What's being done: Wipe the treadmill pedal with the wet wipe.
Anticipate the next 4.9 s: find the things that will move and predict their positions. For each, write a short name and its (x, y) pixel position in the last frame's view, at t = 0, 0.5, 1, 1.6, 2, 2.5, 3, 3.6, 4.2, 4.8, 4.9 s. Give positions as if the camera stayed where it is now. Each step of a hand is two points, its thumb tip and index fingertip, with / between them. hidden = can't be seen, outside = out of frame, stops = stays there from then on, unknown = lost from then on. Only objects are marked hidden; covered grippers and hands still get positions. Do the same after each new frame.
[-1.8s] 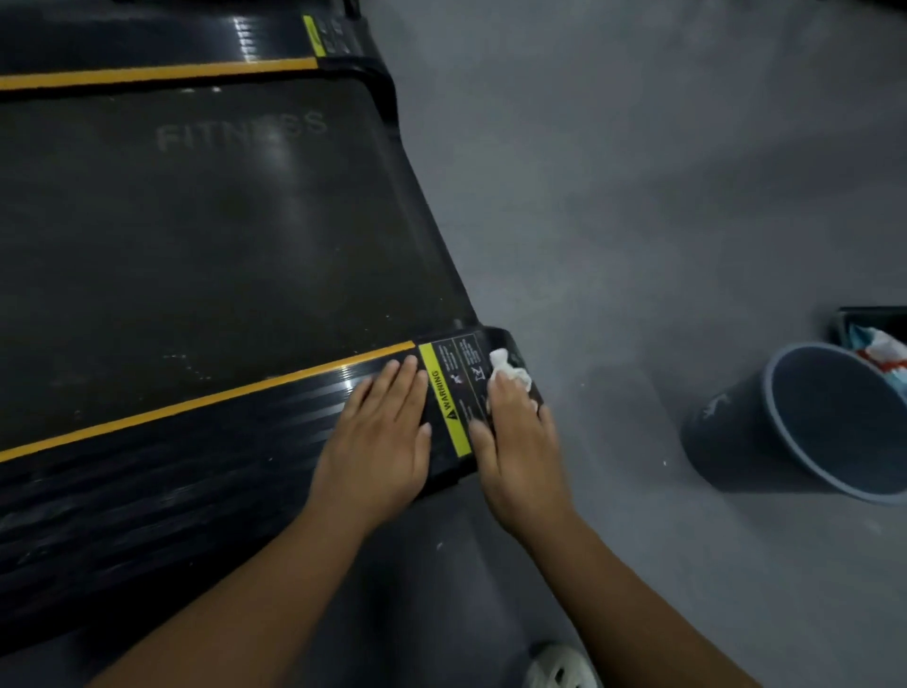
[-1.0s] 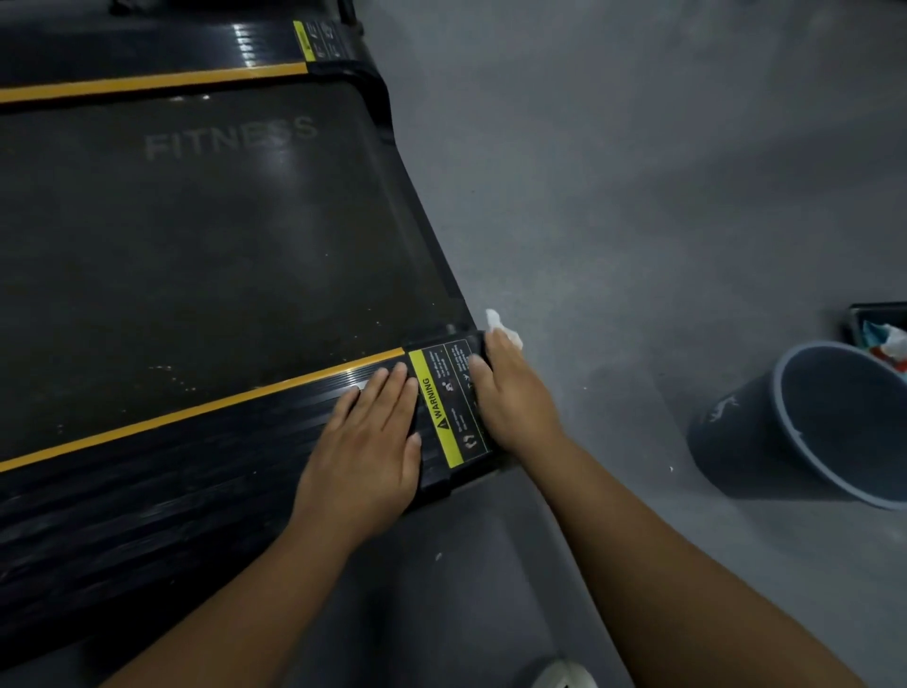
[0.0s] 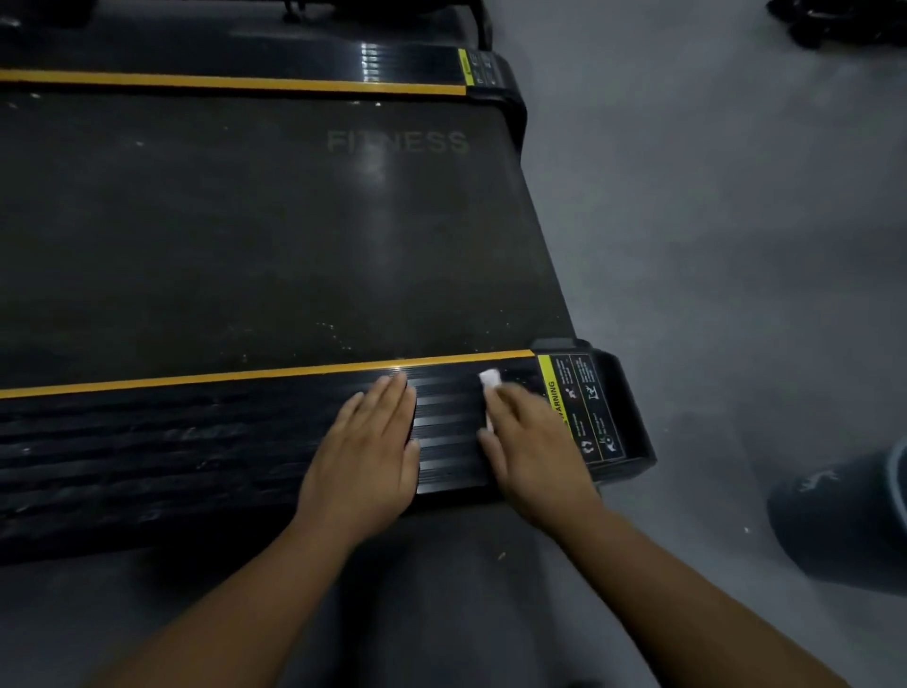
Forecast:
crumpled white wet wipe: (490, 382) (427, 397) (452, 392) (379, 439) (375, 437) (387, 391) (323, 394) (276, 451) (276, 481) (206, 458) (222, 433)
left hand: (415, 439)/(402, 389) (371, 444)/(363, 395) (361, 445)/(349, 391) (340, 449)/(334, 395) (332, 449)/(331, 390) (293, 457)/(291, 405) (236, 454)/(238, 393) (182, 473)/(202, 408) (181, 471)/(201, 410) (120, 486)/(135, 424) (113, 483)/(127, 410)
right hand: (487, 427)/(493, 387) (398, 473)/(417, 403) (433, 456)/(451, 393) (376, 517)/(376, 445) (355, 516)/(367, 442) (354, 453)/(388, 393) (263, 468)/(296, 393) (268, 504)/(274, 466) (246, 548)/(268, 487) (145, 549)/(192, 465) (175, 505)/(221, 431)

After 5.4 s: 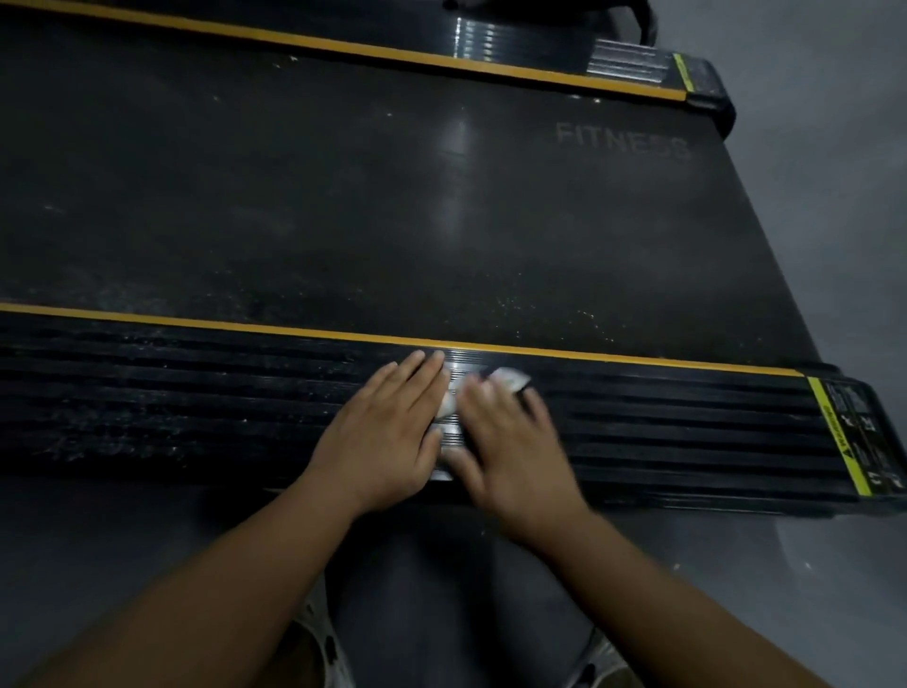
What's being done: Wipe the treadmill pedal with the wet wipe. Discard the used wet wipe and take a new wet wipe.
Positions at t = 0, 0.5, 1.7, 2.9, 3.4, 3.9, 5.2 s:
crumpled white wet wipe: (496, 382) (513, 417) (453, 380) outside hidden hidden outside
left hand: (438, 427)/(436, 371) (387, 441)/(377, 377) (395, 432)/(381, 344) outside unknown
right hand: (449, 445)/(465, 391) (524, 432)/(526, 424) (459, 436)/(450, 412) outside unknown

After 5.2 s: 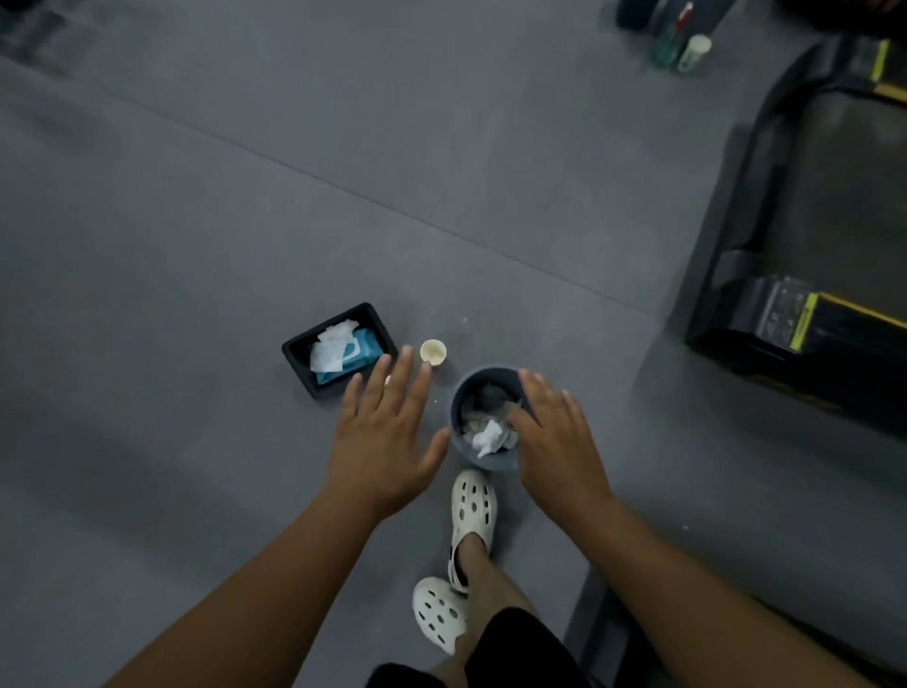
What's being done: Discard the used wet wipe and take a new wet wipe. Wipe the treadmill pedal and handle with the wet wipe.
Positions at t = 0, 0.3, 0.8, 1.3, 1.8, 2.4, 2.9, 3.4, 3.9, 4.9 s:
flat white wet wipe: (330, 350) (330, 350) (330, 350) (330, 350) (306, 354) (301, 294) (620, 315) outside outside outside
left hand: (442, 429)/(420, 364) (384, 392)/(360, 339) (270, 372)/(256, 336) (309, 386)/(298, 363) (294, 381)/(283, 357) (250, 349)/(251, 301) (560, 354)/(607, 271) outside outside outside
right hand: (523, 459)/(511, 431) (458, 415)/(448, 395) (311, 375)/(301, 355) (330, 395)/(327, 375) (319, 390)/(319, 359) (307, 359)/(310, 304) (570, 416)/(633, 350) outside outside outside

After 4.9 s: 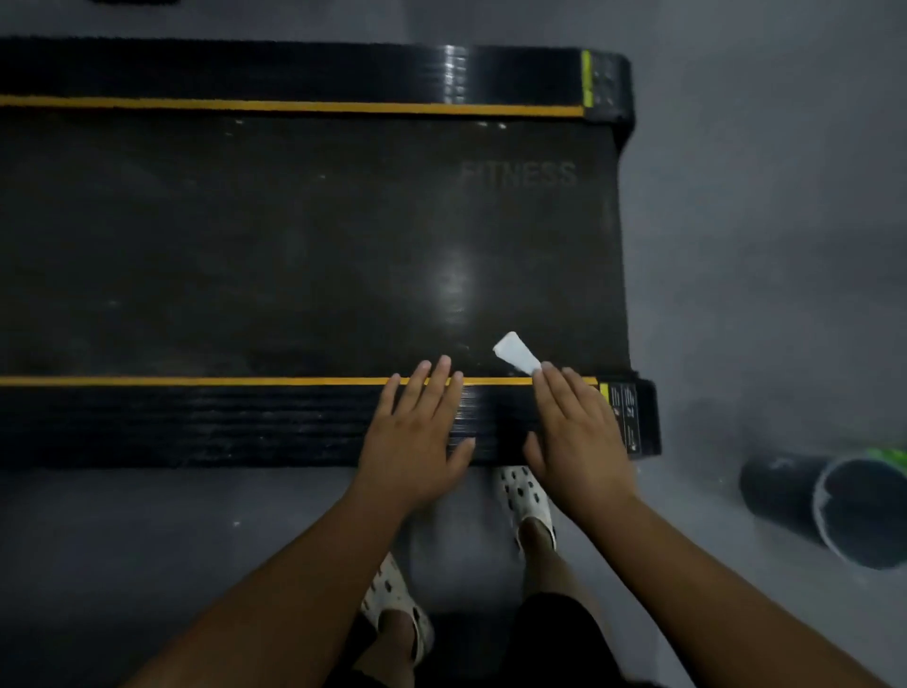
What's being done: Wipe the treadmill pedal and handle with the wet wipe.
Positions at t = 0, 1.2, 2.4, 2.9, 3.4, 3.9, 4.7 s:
flat white wet wipe: (517, 353) (517, 405) (548, 422) (521, 431) (476, 408) (455, 425) (435, 416)
left hand: (470, 438)/(451, 376) (443, 432)/(444, 394) (495, 430)/(496, 393) (424, 428)/(415, 395) (407, 432)/(406, 391) (389, 432)/(384, 398) (361, 435)/(356, 398)
right hand: (535, 438)/(545, 374) (507, 422)/(523, 397) (507, 438)/(514, 409) (487, 451)/(497, 418) (438, 420)/(455, 383) (453, 440)/(454, 413) (416, 430)/(429, 392)

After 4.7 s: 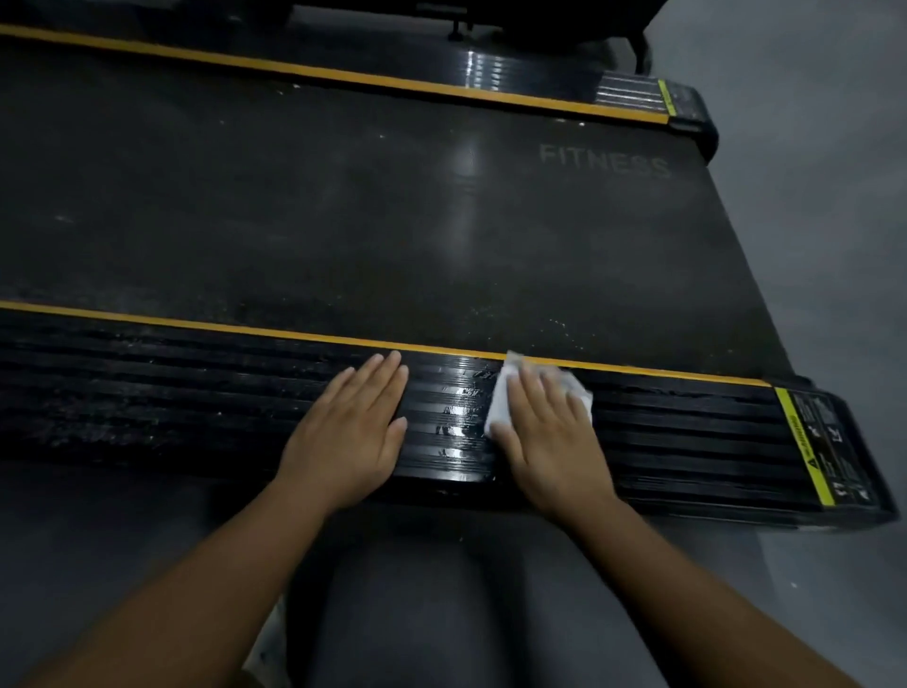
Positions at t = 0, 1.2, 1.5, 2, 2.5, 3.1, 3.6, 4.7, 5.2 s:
flat white wet wipe: (534, 396) (430, 374) (429, 381) (352, 365) (321, 413) (272, 359) (231, 398) (135, 380) (128, 346)
left hand: (403, 416)/(398, 364) (363, 414)/(361, 354) (315, 413)/(317, 353) (248, 397)/(254, 340) (185, 397)/(213, 343) (169, 395)/(211, 335) (84, 390)/(127, 338) outside/(26, 310) outside
right hand: (499, 419)/(515, 370) (385, 416)/(397, 369) (406, 391)/(411, 361) (299, 403)/(322, 355) (266, 451)/(294, 407) (220, 389)/(250, 351) (173, 445)/(206, 403) (77, 421)/(123, 380) (66, 357)/(131, 325)

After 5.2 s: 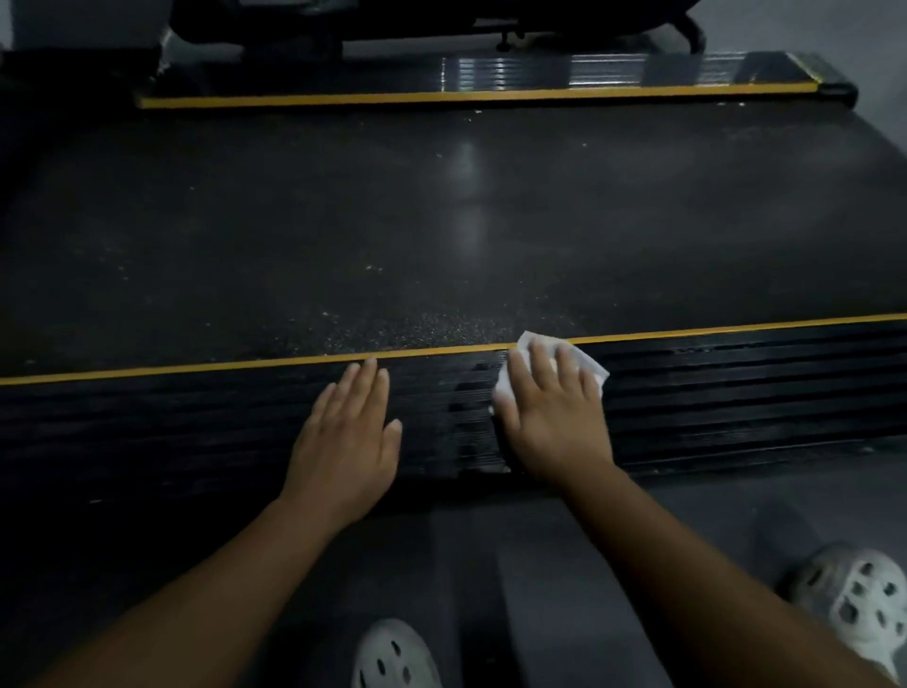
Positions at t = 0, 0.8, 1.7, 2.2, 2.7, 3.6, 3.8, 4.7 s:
flat white wet wipe: (550, 369) (490, 359) (403, 415) (412, 365) (291, 426) (217, 393) (235, 450) (104, 416)
left hand: (397, 418)/(379, 361) (384, 412)/(375, 356) (308, 420)/(307, 368) (308, 419)/(304, 364) (214, 459)/(179, 427) (167, 501)/(85, 490) (166, 513)/(99, 492) (120, 498)/(53, 481)
right hand: (507, 388)/(520, 351) (440, 387)/(455, 342) (375, 482)/(369, 433) (378, 407)/(377, 358) (296, 482)/(263, 449) (225, 426)/(183, 400) (260, 502)/(201, 489) (117, 443)/(73, 419)

